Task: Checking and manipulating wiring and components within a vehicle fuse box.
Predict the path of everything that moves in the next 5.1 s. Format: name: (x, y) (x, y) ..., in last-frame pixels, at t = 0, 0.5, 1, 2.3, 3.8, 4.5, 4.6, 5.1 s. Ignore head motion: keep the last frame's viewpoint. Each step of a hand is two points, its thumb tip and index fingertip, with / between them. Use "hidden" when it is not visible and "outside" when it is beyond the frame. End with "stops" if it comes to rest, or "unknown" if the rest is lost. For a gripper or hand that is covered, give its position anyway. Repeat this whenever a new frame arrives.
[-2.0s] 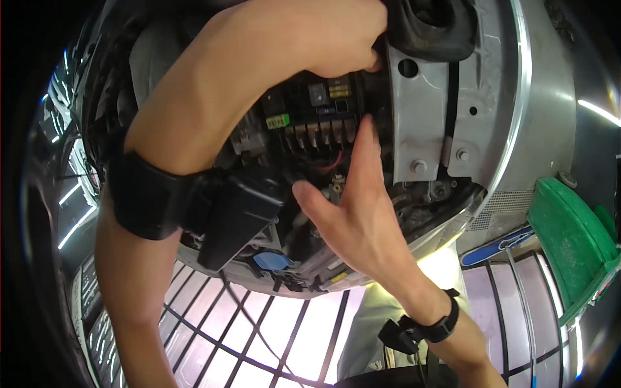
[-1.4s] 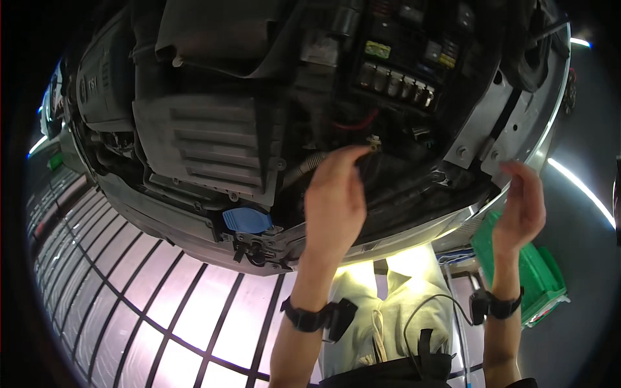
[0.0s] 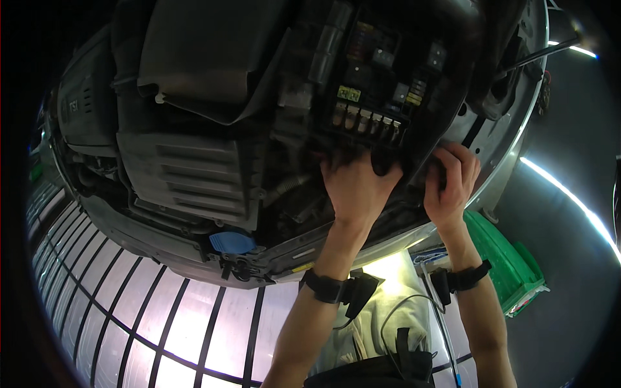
black wiring harness with connector and metal terminals: (384, 162) (391, 164) (393, 161) (399, 166) (393, 163) stops
left hand: (393, 162)/(376, 151) (385, 158)/(370, 148) (381, 155)/(378, 145) (397, 166)/(392, 153) (390, 167)/(388, 156) (384, 165)/(385, 154) (380, 162)/(384, 152) (380, 161)/(381, 148)

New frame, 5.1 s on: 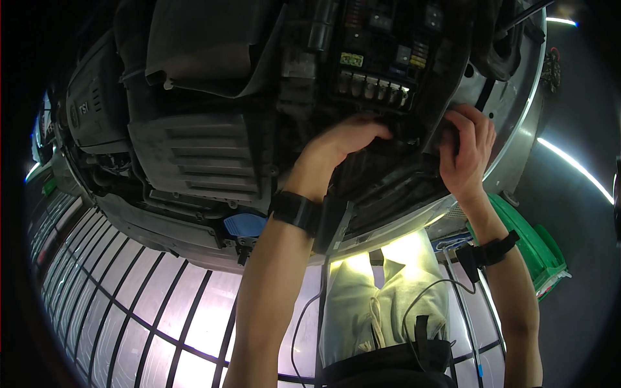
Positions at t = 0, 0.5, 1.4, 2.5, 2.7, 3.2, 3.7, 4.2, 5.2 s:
black wiring harness with connector and metal terminals: (401, 133) (395, 130) (404, 134) (392, 137) (387, 139) (386, 135) (391, 135) (394, 134) (400, 132)
left hand: (391, 133)/(391, 122) (382, 135)/(384, 118) (408, 132)/(389, 111) (398, 133)/(396, 123) (393, 136)/(390, 125) (388, 136)/(385, 128) (376, 133)/(373, 127) (381, 139)/(383, 129) (387, 136)/(393, 128)
right hand: (450, 134)/(447, 112) (449, 135)/(446, 111) (449, 133)/(447, 110) (449, 135)/(447, 112) (448, 136)/(446, 113) (447, 137)/(445, 113) (445, 137)/(445, 114) (447, 136)/(445, 113) (409, 140)/(419, 106)

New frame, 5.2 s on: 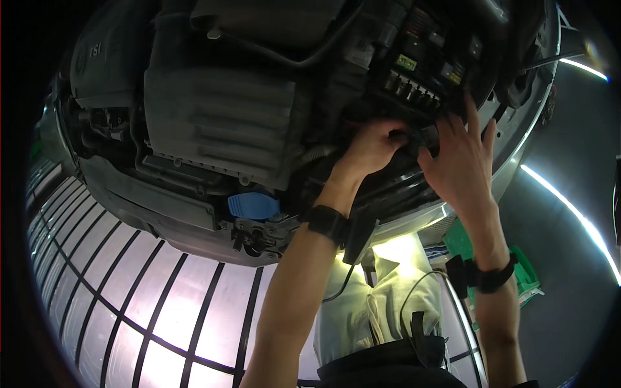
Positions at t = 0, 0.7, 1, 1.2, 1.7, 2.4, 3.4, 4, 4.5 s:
black wiring harness with connector and metal terminals: (417, 138) (425, 135) (426, 137) (426, 140) (426, 138) (424, 136) (420, 137) (430, 134) (426, 129)
left hand: (405, 139)/(411, 133) (413, 138)/(417, 133) (411, 137)/(414, 132) (411, 139)/(415, 132) (408, 138)/(412, 134) (414, 145)/(409, 137) (413, 146)/(403, 146) (431, 135)/(418, 129) (431, 143)/(425, 126)
right hand: (431, 145)/(444, 118) (435, 120)/(443, 120) (438, 127)/(447, 126) (438, 131)/(444, 122) (441, 138)/(446, 119) (436, 135)/(443, 125) (426, 149)/(436, 130) (449, 149)/(442, 130) (444, 145)/(446, 133)

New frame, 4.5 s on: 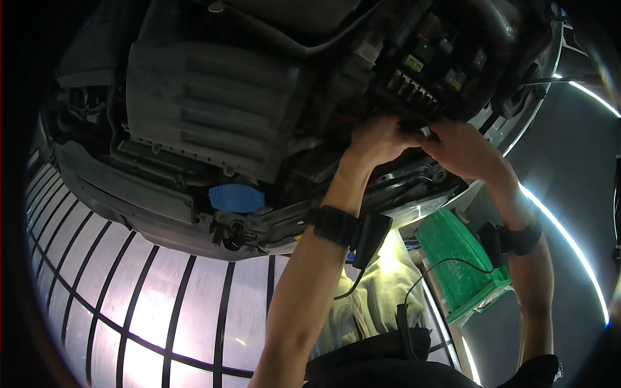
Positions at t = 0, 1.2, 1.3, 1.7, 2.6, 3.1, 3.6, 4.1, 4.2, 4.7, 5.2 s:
black wiring harness with connector and metal terminals: (415, 128) (412, 136) (414, 137) (409, 145) (400, 143) (408, 147) (404, 146) (396, 139) (396, 138) (401, 133) (402, 132)
left hand: (420, 142)/(414, 124) (418, 128)/(403, 122) (419, 128)/(405, 128) (419, 137)/(413, 131) (410, 136)/(407, 127) (417, 140)/(412, 133) (421, 145)/(410, 132) (404, 130)/(407, 130) (405, 129)/(407, 128) (411, 146)/(403, 126) (406, 141)/(398, 126)
right hand: (433, 145)/(435, 133) (470, 156)/(456, 137) (466, 160)/(452, 142) (454, 159)/(442, 145) (451, 156)/(444, 138) (447, 155)/(445, 133) (437, 163)/(440, 135) (437, 162)/(441, 132) (436, 163)/(440, 133) (438, 161)/(440, 131) (476, 135)/(480, 113)

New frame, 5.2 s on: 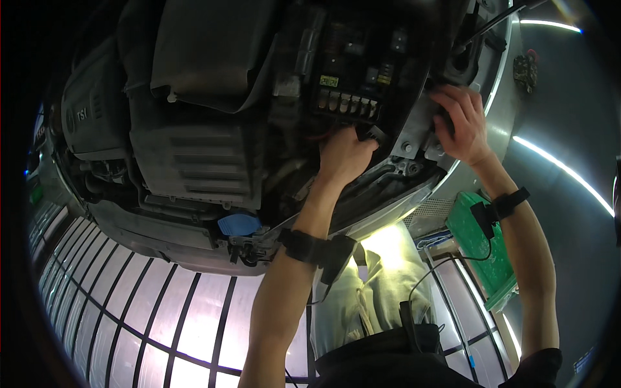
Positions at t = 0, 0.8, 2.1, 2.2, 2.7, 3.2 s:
black wiring harness with connector and metal terminals: (373, 135) (370, 131) (361, 133) (347, 139) (347, 139) hidden
left hand: (374, 143)/(368, 130) (383, 143)/(366, 129) (351, 144)/(356, 124) (325, 157)/(329, 132) (345, 268)/(349, 263) (383, 279)/(374, 263)
right hand: (443, 117)/(435, 93) (444, 114)/(434, 96) (447, 110)/(436, 94) (445, 108)/(434, 91) (437, 107)/(430, 93) (450, 277)/(447, 260)

